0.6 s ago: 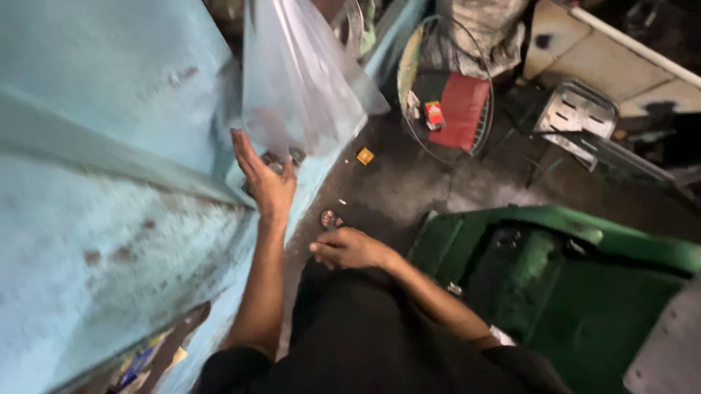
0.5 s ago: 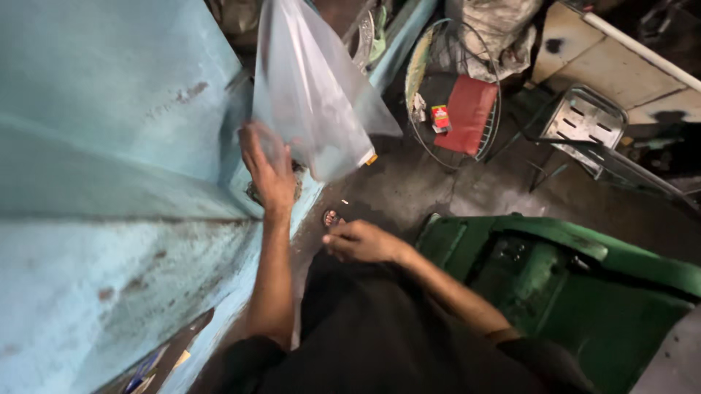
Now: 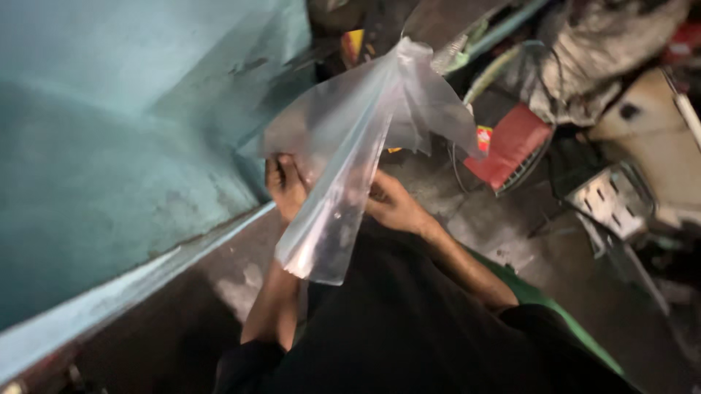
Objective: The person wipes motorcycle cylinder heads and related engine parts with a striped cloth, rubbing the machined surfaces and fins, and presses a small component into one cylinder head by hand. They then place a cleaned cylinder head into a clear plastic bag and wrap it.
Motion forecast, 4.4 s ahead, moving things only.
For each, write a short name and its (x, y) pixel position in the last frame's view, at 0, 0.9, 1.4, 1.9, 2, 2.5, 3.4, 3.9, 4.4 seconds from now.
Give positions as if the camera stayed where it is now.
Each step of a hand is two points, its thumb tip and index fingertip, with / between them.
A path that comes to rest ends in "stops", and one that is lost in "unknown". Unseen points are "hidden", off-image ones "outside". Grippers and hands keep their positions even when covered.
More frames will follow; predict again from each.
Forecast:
clear plastic bag: (334, 186) (313, 206) (268, 311) outside outside outside outside outside outside
left hand: (295, 163)/(300, 162) (298, 225)/(305, 223) (240, 339)/(255, 352) outside outside outside outside outside outside
right hand: (353, 200)/(347, 186) (344, 159)/(320, 144) (269, 252)/(257, 242) (164, 373)/(158, 371) outside outside outside outside outside

